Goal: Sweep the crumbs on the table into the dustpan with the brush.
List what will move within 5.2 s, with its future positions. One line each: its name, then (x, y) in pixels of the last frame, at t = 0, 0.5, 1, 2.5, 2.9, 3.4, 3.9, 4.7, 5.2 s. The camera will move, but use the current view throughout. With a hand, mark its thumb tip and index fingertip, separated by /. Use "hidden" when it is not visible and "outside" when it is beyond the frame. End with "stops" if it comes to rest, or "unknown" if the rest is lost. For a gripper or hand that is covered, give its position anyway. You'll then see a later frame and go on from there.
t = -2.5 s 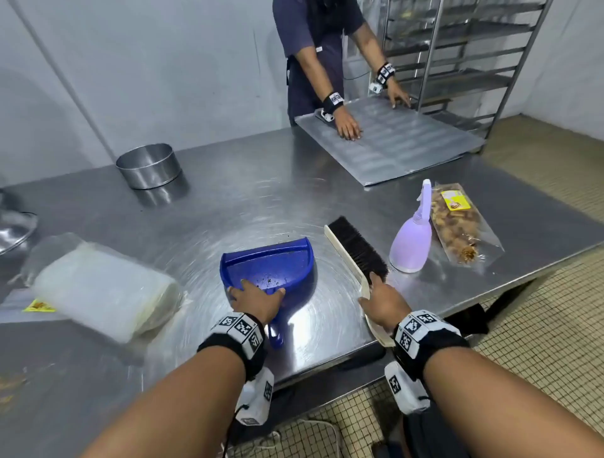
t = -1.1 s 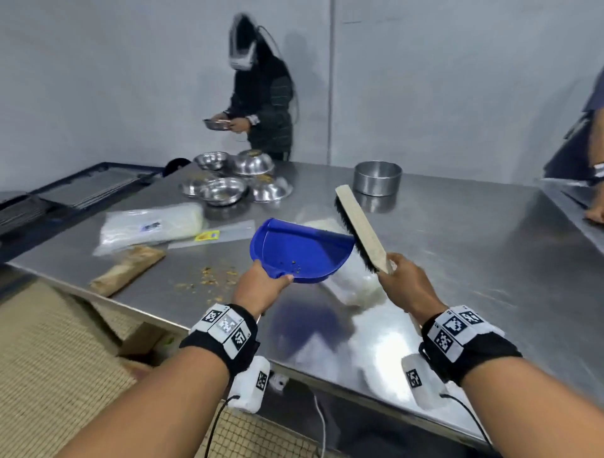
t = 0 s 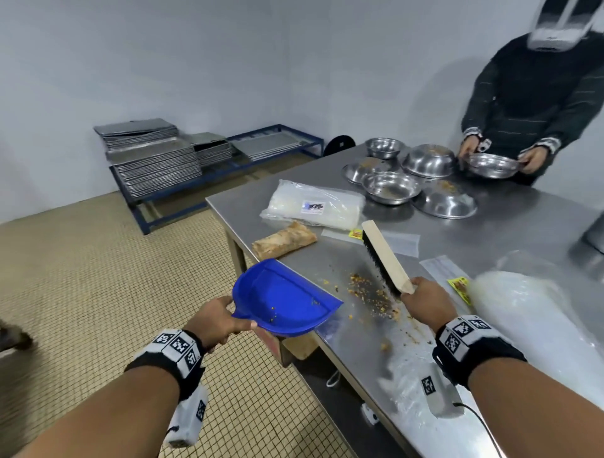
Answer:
blue plastic dustpan: (282, 299) (248, 338) (276, 341) (282, 338) (283, 339) (294, 356) (316, 379) (320, 390) (323, 395)
hand brush with cream handle and black bristles: (385, 259) (385, 251) (390, 261) (304, 297) (297, 295) (367, 276) (426, 279) (335, 342) (394, 313)
left hand: (256, 326)/(239, 297) (215, 361)/(204, 325) (246, 362)/(242, 330) (256, 360)/(249, 326) (257, 362)/(250, 328) (271, 383)/(259, 347) (294, 410)/(277, 366) (297, 420)/(281, 374) (300, 426)/(283, 379)
right hand: (406, 295)/(408, 287) (402, 285)/(406, 280) (412, 293)/(411, 289) (337, 326)/(334, 310) (332, 326)/(327, 311) (403, 307)/(400, 297) (463, 313)/(459, 306) (377, 383)/(365, 363) (439, 357)/(430, 343)

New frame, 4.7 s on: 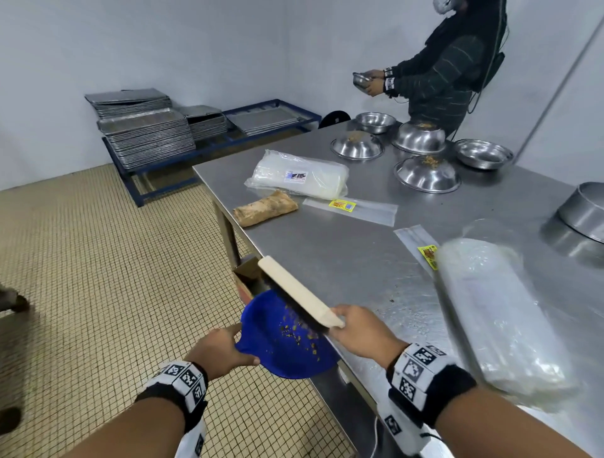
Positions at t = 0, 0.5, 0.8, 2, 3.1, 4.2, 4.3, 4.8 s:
blue plastic dustpan: (285, 337) (287, 341) (290, 344) (292, 346) (281, 334) (275, 314) (275, 312) (264, 299)
hand brush with cream handle and black bristles: (298, 294) (356, 269) (400, 275) (339, 300) (313, 288) (311, 254) (298, 261) (319, 235)
left hand: (260, 360)/(251, 323) (263, 365)/(252, 328) (266, 368)/(255, 330) (268, 368)/(259, 332) (253, 355)/(248, 321) (258, 332)/(247, 302) (258, 330)/(248, 300) (245, 315)/(239, 288)
right hand: (334, 329)/(326, 312) (392, 308)/(387, 297) (429, 317)/(429, 303) (374, 342)/(367, 327) (341, 329)/(337, 313) (341, 287)/(335, 276) (327, 294)/(320, 282) (345, 266)/(340, 257)

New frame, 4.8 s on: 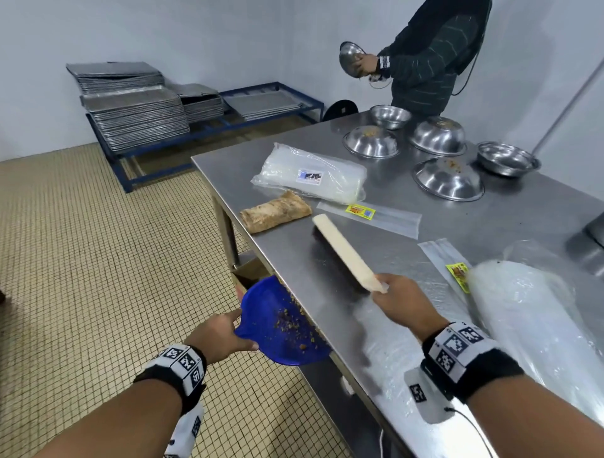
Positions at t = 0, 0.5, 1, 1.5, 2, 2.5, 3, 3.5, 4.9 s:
blue plastic dustpan: (279, 324) (277, 323) (275, 322) (278, 329) (272, 327) (273, 329) (277, 331) (276, 328) (302, 381)
hand brush with cream handle and black bristles: (346, 254) (301, 281) (294, 262) (289, 306) (288, 280) (291, 279) (296, 313) (314, 267) (326, 384)
left hand: (260, 344)/(250, 309) (252, 343)/(245, 306) (252, 343)/(242, 308) (251, 346)/(244, 310) (251, 346)/(240, 309) (251, 349)/(238, 313) (251, 352)/(239, 315) (252, 353)/(238, 314) (269, 406)/(260, 360)
right hand: (378, 294)/(370, 281) (342, 313)/(336, 294) (336, 279)/(332, 269) (338, 297)/(325, 284) (336, 280)/(329, 276) (340, 278)/(329, 267) (341, 317)/(335, 301) (356, 283)/(350, 267) (377, 393)/(373, 375)

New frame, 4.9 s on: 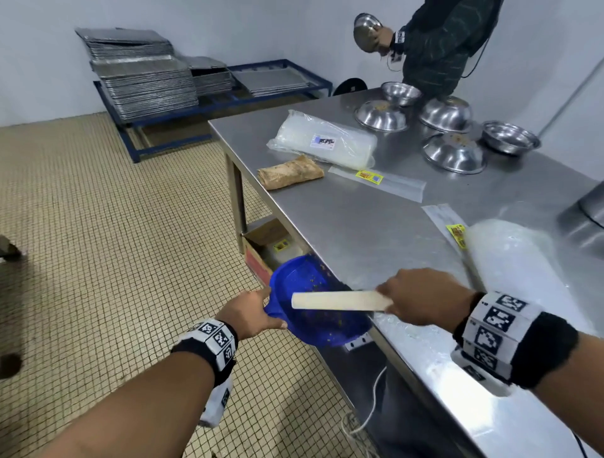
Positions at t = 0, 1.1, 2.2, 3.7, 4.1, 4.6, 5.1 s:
blue plastic dustpan: (316, 307) (320, 311) (314, 306) (330, 325) (305, 308) (302, 255) (460, 243)
hand brush with cream handle and black bristles: (340, 301) (338, 302) (355, 246) (352, 317) (344, 268) (365, 211) (541, 224)
left hand: (288, 323)/(278, 291) (295, 330)/(279, 295) (288, 330)/(271, 293) (304, 344)/(291, 308) (277, 331)/(261, 294) (274, 278)/(259, 247) (425, 266)/(404, 235)
right hand: (384, 305)/(380, 295) (390, 300)/(384, 297) (399, 269)/(394, 256) (402, 337)/(393, 317) (383, 298)/(378, 284) (401, 249)/(400, 234) (574, 285)/(577, 263)

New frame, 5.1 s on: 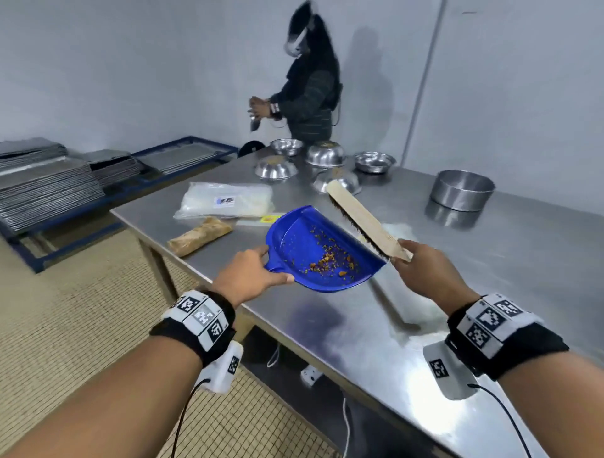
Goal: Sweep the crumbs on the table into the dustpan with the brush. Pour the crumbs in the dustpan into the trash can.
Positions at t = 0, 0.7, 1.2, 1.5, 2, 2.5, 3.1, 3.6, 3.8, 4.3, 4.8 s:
blue plastic dustpan: (319, 251) (570, 292) outside outside outside hidden hidden hidden hidden outside outside
hand brush with cream handle and black bristles: (365, 221) outside outside outside hidden hidden hidden hidden hidden hidden hidden
left hand: (297, 276)/(282, 258) (532, 307)/(515, 281) outside outside outside outside outside outside outside outside outside
right hand: (394, 256)/(396, 240) outside outside unknown

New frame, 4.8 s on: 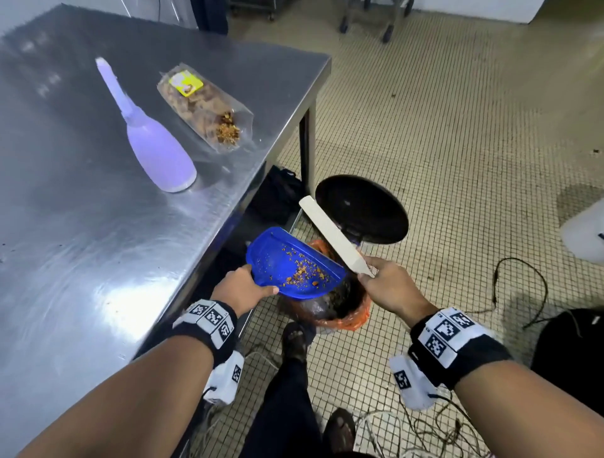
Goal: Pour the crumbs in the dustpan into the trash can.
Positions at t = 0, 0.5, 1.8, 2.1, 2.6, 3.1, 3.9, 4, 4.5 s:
blue plastic dustpan: (293, 265) (289, 281) (301, 271) stops
hand brush with cream handle and black bristles: (335, 236) (302, 264) (324, 269) (318, 265) (324, 268) (328, 267) (339, 272) (334, 274) (321, 265)
left hand: (278, 288)/(263, 275) (293, 297)/(276, 289) (295, 283)/(285, 277) (297, 280)/(287, 274) (297, 280)/(286, 274) (295, 280)/(285, 273) (293, 281)/(286, 272) (294, 280)/(286, 271) (292, 278)/(284, 267)
right hand: (361, 273)/(358, 258) (320, 290)/(317, 290) (343, 293)/(342, 289) (339, 292)/(341, 286) (346, 294)/(346, 288) (349, 297)/(349, 290) (357, 297)/(358, 293) (356, 298)/(356, 294) (347, 288)/(345, 284)

